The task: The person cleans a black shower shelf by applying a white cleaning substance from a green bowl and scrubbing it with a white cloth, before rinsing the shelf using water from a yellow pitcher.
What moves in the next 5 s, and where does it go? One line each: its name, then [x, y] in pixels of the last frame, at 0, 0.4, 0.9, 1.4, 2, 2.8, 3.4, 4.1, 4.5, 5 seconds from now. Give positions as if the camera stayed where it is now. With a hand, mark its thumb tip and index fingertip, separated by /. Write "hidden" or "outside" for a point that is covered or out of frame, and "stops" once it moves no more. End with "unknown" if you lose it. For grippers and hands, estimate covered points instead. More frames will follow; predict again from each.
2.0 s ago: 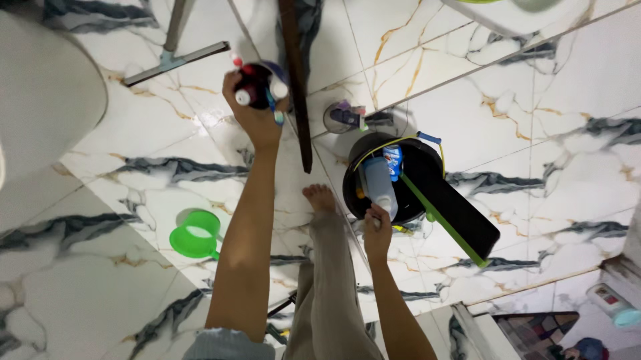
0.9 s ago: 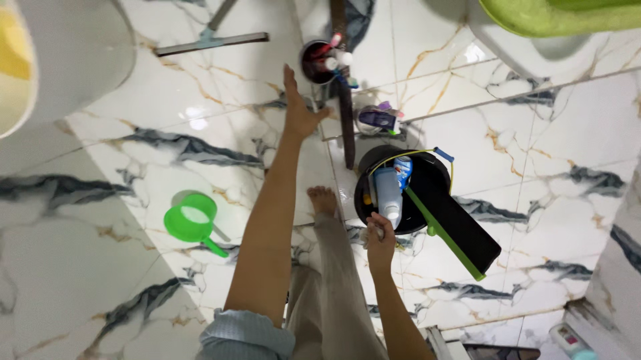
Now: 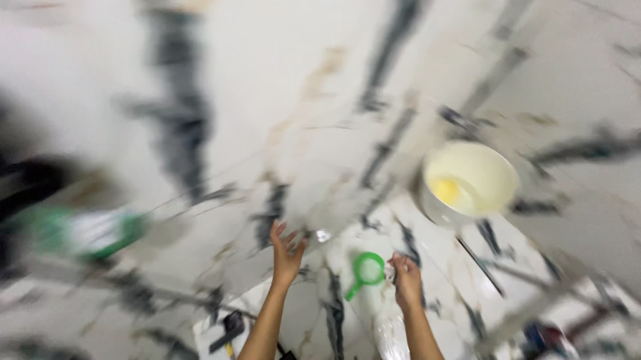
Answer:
small white scrubbing cloth: [392, 271] [106, 175] [23, 150] outside outside [399, 325] hidden hidden outside [374, 284]
white soap bar: hidden outside outside outside outside [239, 262] outside outside outside hidden
small white and green sachet: hidden outside outside outside outside [385, 314] hidden hidden hidden hidden
left hand: [305, 241]/[276, 221] [99, 305]/[72, 281] outside outside outside [238, 271]/[227, 256] outside outside [388, 345]/[387, 336] [352, 290]/[341, 283]
right hand: [396, 253]/[390, 259] [74, 178]/[71, 158] outside outside outside [387, 317]/[396, 312] outside outside outside [372, 288]/[376, 284]

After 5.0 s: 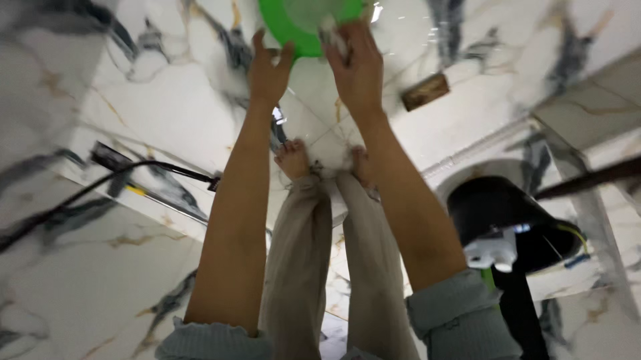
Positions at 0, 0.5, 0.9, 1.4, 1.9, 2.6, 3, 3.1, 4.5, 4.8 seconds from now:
small white scrubbing cloth: [335, 40] [327, 97] outside outside hidden hidden hidden hidden hidden hidden
green plastic bowl with handle: [312, 18] [313, 104] outside hidden hidden outside hidden outside hidden hidden
left hand: [288, 52]/[260, 35] [314, 149]/[286, 119] outside unknown
right hand: [331, 53]/[342, 39] [324, 103]/[332, 95] outside/[182, 358] outside unknown

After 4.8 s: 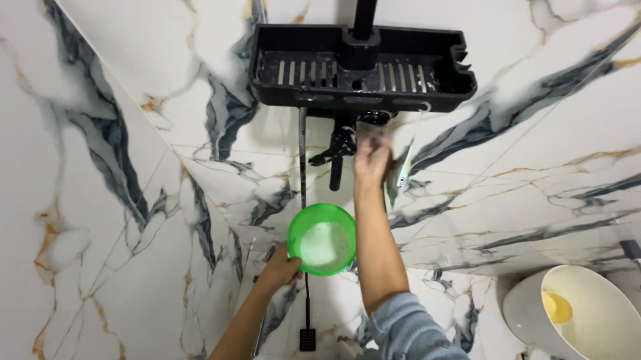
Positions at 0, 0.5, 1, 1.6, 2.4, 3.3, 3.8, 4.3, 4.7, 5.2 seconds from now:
small white scrubbing cloth: [372, 139] [382, 234] [431, 145] [446, 204] [466, 281] outside outside outside [446, 351] [361, 289]
green refill pouch: [401, 172] [401, 172] [412, 185] [409, 195] [414, 283] outside outside hidden hidden hidden
green plastic bowl with handle: [322, 239] [321, 239] [323, 245] [352, 291] [351, 301] outside outside outside outside [368, 295]
left hand: [299, 258]/[300, 244] [296, 259]/[297, 247] [297, 264]/[301, 248] [318, 297]/[329, 285] [319, 309]/[326, 291] outside outside outside outside/[420, 336] [340, 302]/[343, 273]
right hand: [378, 134]/[385, 124] [389, 215]/[383, 212] [407, 128]/[399, 133] [428, 121]/[419, 132] [449, 261]/[446, 263] outside outside outside [452, 350]/[449, 340] [364, 300]/[364, 284]

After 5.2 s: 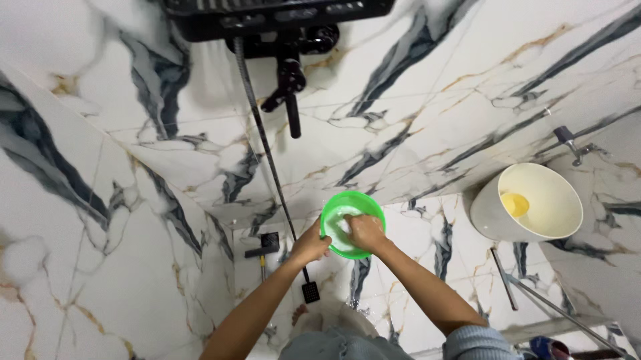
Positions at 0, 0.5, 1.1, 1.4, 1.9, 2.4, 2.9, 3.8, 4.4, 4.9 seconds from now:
small white scrubbing cloth: [346, 224] [331, 56] [319, 56] [326, 57] [287, 60] [307, 74] [311, 93] [278, 59] [293, 73] [304, 98]
green plastic bowl with handle: [353, 225] [316, 198] [322, 187] [318, 187] [301, 197] [303, 200] [298, 210] [282, 217] [275, 220] [268, 232]
left hand: [329, 238]/[326, 213] [291, 215]/[290, 191] [300, 207]/[298, 189] [298, 209]/[295, 189] [281, 218]/[277, 199] [279, 222]/[276, 196] [275, 231]/[275, 210] [259, 240]/[258, 216] [253, 246]/[250, 224] [247, 258]/[242, 236]
right hand: [350, 232]/[347, 219] [328, 47]/[322, 38] [322, 70]/[303, 41] [322, 56]/[317, 44] [310, 74]/[289, 59] [310, 85]/[307, 72] [306, 98]/[308, 96] [288, 63]/[279, 51] [304, 83]/[300, 69] [316, 66]/[278, 59]

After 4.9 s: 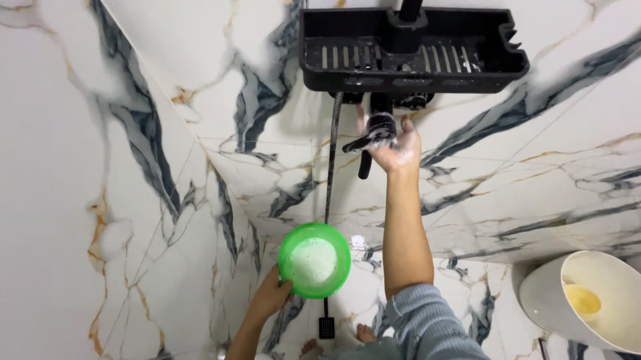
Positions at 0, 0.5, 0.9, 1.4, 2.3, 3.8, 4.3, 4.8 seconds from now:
small white scrubbing cloth: [386, 143] [370, 153] [382, 152] [370, 164] hidden [369, 165] [417, 150] [362, 97]
green plastic bowl with handle: [314, 260] [310, 256] [324, 248] [332, 240] [333, 239] [316, 251] [310, 257] [310, 254]
left hand: [290, 281]/[289, 257] [287, 279]/[284, 258] [302, 271]/[301, 256] [311, 258]/[311, 245] [317, 264]/[314, 248] [295, 272]/[299, 257] [289, 277]/[291, 262] [292, 277]/[291, 262]
right hand: [405, 117]/[371, 104] [377, 148]/[386, 131] [394, 137]/[395, 132] [369, 152]/[370, 148] [356, 132]/[355, 129] [356, 154]/[360, 161] [414, 139]/[420, 125] [360, 108]/[351, 93]

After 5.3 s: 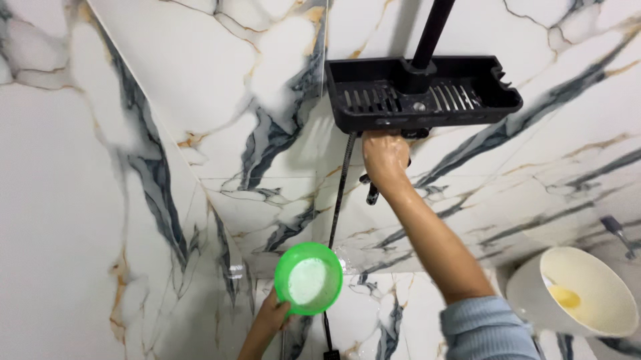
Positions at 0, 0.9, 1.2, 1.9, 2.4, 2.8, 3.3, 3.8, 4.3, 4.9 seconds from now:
small white scrubbing cloth: hidden hidden hidden hidden [347, 154] [359, 140] [341, 137] [362, 147] [365, 158] [358, 152]
green plastic bowl with handle: [309, 278] [298, 273] [309, 272] [323, 274] [316, 280] [310, 280] [299, 277] [287, 285] [280, 284] [252, 290]
left hand: [288, 303]/[288, 284] [274, 294]/[278, 275] [284, 292]/[288, 278] [300, 290]/[302, 271] [291, 297]/[295, 278] [286, 298]/[290, 282] [275, 301]/[277, 279] [265, 303]/[269, 286] [257, 305]/[259, 282] [235, 311]/[232, 287]
right hand: [372, 140]/[371, 141] [348, 125]/[350, 105] [336, 105]/[339, 91] [342, 125]/[343, 113] [346, 169]/[342, 151] [345, 147]/[343, 135] [334, 151]/[331, 140] [366, 144]/[367, 140] [360, 147]/[368, 135] [368, 144]/[371, 136]

